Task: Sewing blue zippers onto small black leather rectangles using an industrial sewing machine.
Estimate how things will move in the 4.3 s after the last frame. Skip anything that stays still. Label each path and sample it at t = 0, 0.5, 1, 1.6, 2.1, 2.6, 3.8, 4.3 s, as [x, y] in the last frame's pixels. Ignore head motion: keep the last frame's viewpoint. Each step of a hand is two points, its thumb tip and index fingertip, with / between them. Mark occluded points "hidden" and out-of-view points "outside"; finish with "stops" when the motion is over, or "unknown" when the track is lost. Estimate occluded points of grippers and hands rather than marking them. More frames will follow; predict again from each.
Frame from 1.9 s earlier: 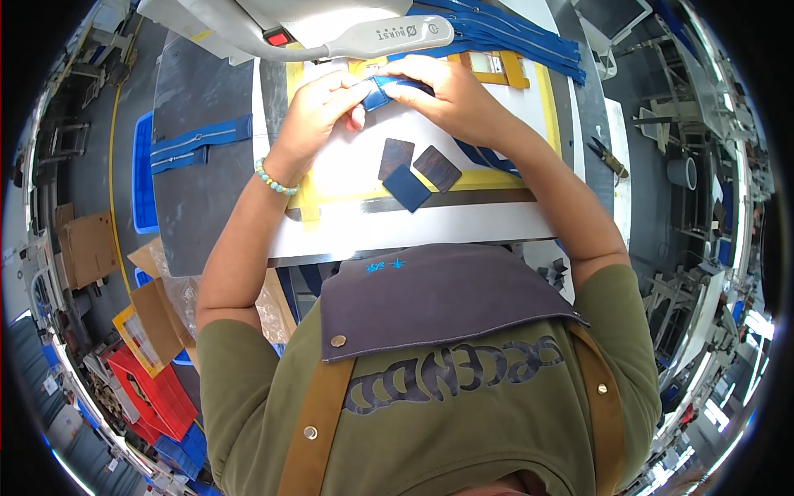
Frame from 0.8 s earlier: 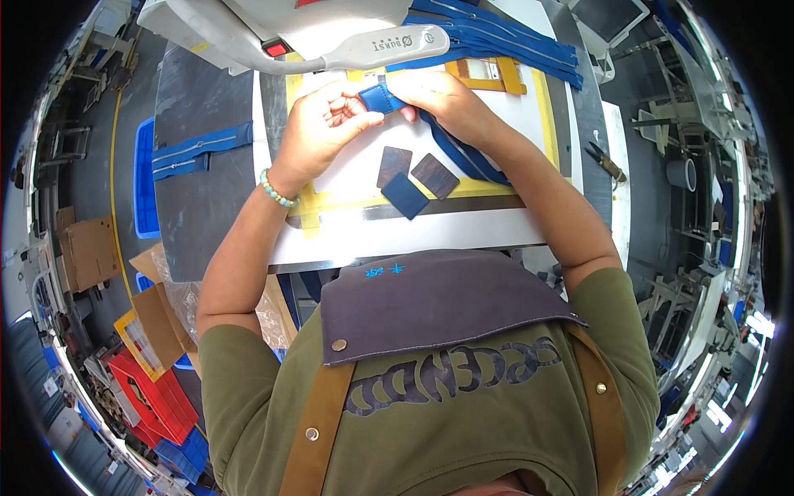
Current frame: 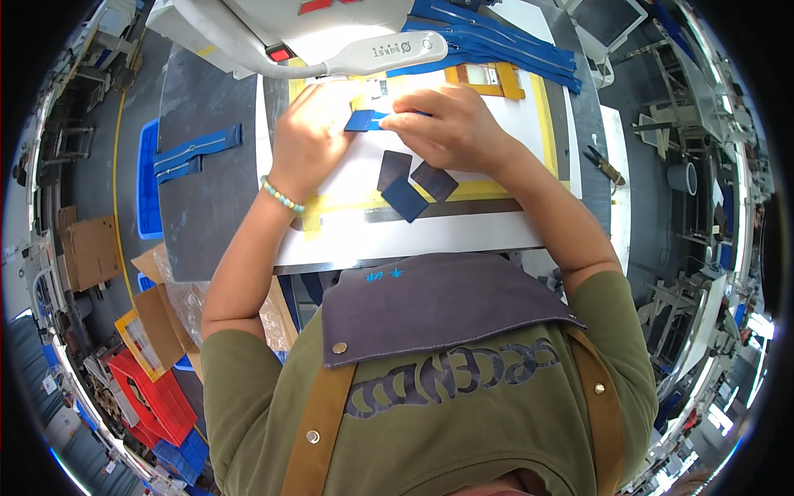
blue zipper with leather end tab: [380, 120] [188, 164] [198, 126] stops
small dark leather rectangle: [434, 181] [432, 179] [430, 177] [427, 142] [368, 134] [371, 89] stops
left hand: [356, 116]/[355, 94] [192, 104]/[208, 102] [147, 124]/[127, 141] [393, 180]/[409, 148] [338, 170]/[363, 147] [344, 114]/[357, 97] [358, 99]/[365, 93] [359, 105]/[366, 97]
right hand: [401, 135]/[389, 131] [431, 225]/[423, 215] [440, 197]/[433, 162] [432, 128]/[428, 147] [421, 126]/[420, 111] [416, 90]/[414, 82] [412, 91]/[397, 79] [400, 109]/[383, 93]

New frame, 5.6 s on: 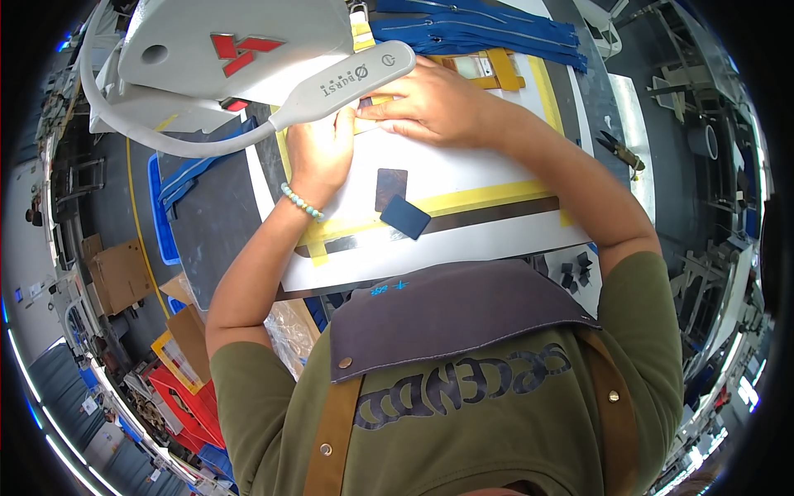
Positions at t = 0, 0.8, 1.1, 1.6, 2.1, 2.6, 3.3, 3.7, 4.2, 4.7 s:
blue zipper: hidden hidden hidden [456, 5] [449, 13] [406, 88] [407, 89] [419, 86] [416, 92] [419, 85]
left hand: [352, 104]/[349, 105] [331, 126]/[333, 110] [326, 126]/[335, 112] [335, 129]/[340, 115] [334, 126]/[337, 115] [339, 128]/[339, 116] [359, 135]/[357, 110] stops
right hand: [386, 126]/[367, 113] [391, 95]/[374, 83] [387, 122]/[371, 107] [457, 17]/[450, 3] [458, 21]/[447, 3] [421, 93]/[416, 79] [415, 82]/[404, 72] [402, 35]/[387, 10] [409, 94]/[395, 86] [406, 81]/[390, 62]

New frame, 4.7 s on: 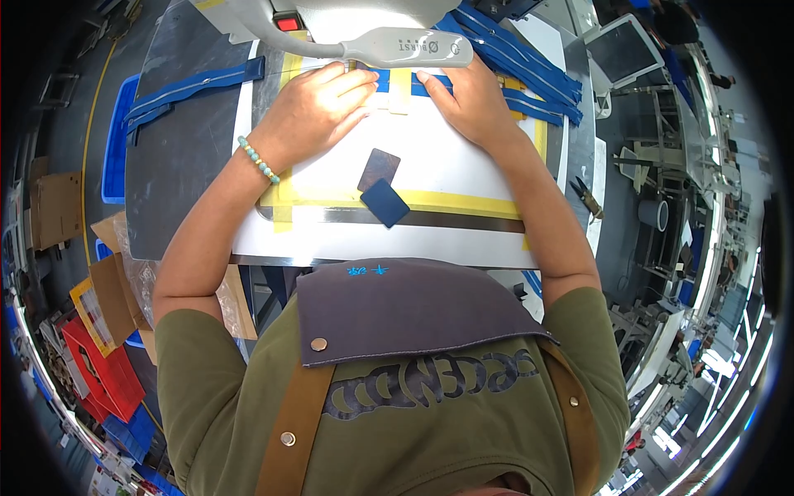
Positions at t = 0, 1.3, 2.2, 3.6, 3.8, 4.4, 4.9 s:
blue zipper: [439, 86] [454, 90] [441, 88] [486, 95] [486, 93] [496, 96] [493, 95]
left hand: [364, 112]/[368, 89] [362, 111]/[368, 88] [361, 109]/[365, 90] [344, 122]/[358, 88] [349, 122]/[362, 89] [361, 114]/[371, 88] [355, 114]/[365, 90]
right hand: [428, 78]/[422, 56] [458, 56]/[445, 19] [442, 52]/[427, 29] [405, 124]/[381, 95] [408, 123]/[387, 96] [412, 111]/[394, 93] [402, 111]/[393, 95]

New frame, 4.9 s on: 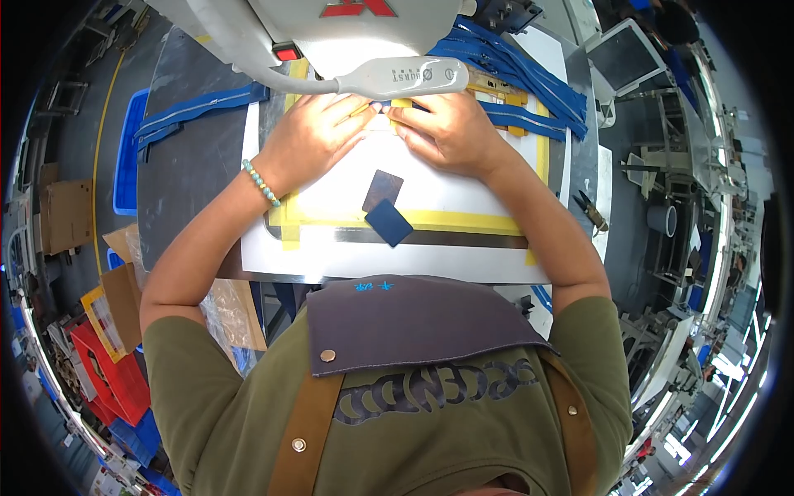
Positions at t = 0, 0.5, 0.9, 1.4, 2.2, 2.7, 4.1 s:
blue zipper: [494, 114] [495, 113] [506, 115] [506, 113] [512, 112] [514, 111] [523, 154]
left hand: [360, 135]/[369, 112] [351, 135]/[369, 118] [352, 134]/[372, 117] [351, 127]/[371, 113] [352, 127]/[372, 112] [346, 125]/[367, 108] [345, 140]/[361, 106]
right hand: [406, 132]/[396, 117] [406, 132]/[398, 115] [424, 118]/[410, 108] [428, 115]/[409, 106] [431, 125]/[410, 107] [427, 125]/[407, 110] [427, 122]/[427, 105]

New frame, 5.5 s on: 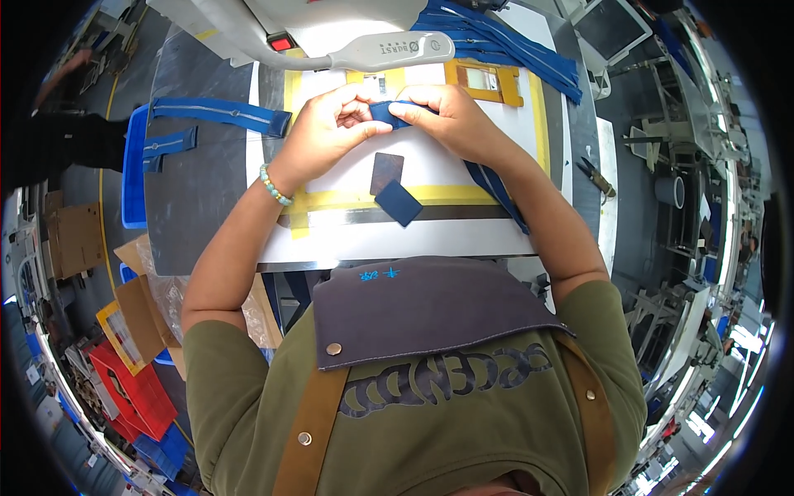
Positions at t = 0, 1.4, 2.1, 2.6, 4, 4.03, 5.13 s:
blue zipper: [476, 169] [195, 116] [193, 125] [193, 125] [270, 160] [271, 160] [277, 155]
small dark leather rectangle: [383, 114] [264, 82] [264, 89] [264, 89] [293, 131] stops
small leather rectangle, blue on one side: [398, 203] [400, 203] [379, 153] [352, 130] [314, 102] stops
left hand: [380, 128]/[377, 108] [137, 123]/[138, 120] [372, 167]/[373, 148] [326, 149]/[337, 130] [280, 135]/[284, 121] [279, 135]/[285, 120] [301, 144]/[309, 141]
right hand: [396, 115]/[390, 112] [410, 213]/[395, 184] [404, 146]/[407, 150] [409, 112]/[417, 108] [346, 128]/[327, 112] [339, 127]/[320, 112] [315, 135]/[303, 122]

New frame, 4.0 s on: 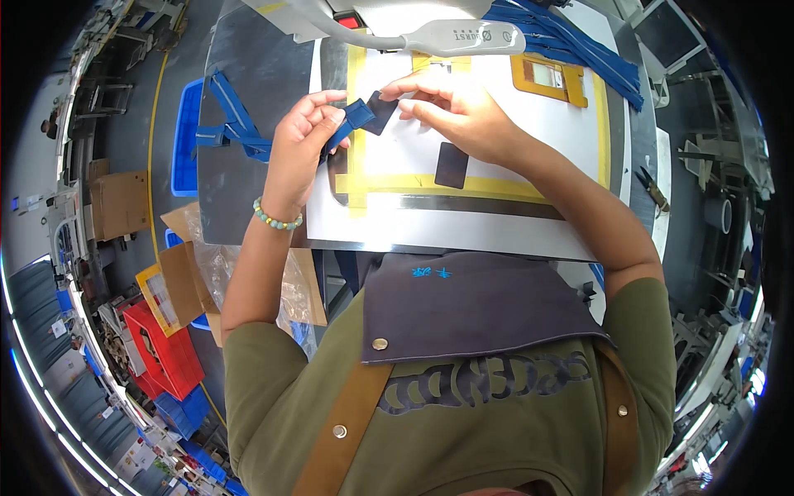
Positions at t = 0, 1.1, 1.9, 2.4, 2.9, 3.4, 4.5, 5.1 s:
blue zipper: [333, 140] [339, 135] [369, 183] [374, 183] [368, 171] [407, 166] [411, 164] [417, 161]
small dark leather rectangle: [359, 114] [359, 117] [365, 135] [368, 136] [372, 121] [403, 106] stops
thread snips: [653, 190] [653, 190] [653, 190] [653, 190] [653, 190] [653, 190] hidden [428, 101]
left hand: [342, 115]/[348, 101] [364, 126]/[372, 124] [367, 143]/[367, 126] [370, 146]/[369, 124] [368, 125]/[374, 125] [411, 121]/[412, 122] stops
right hand: [405, 112]/[386, 96] [379, 118]/[367, 104] [384, 120]/[374, 112] [385, 122]/[366, 117] [382, 117]/[389, 111] [456, 104]/[458, 98] [591, 168]/[580, 159] [412, 113]/[417, 98]

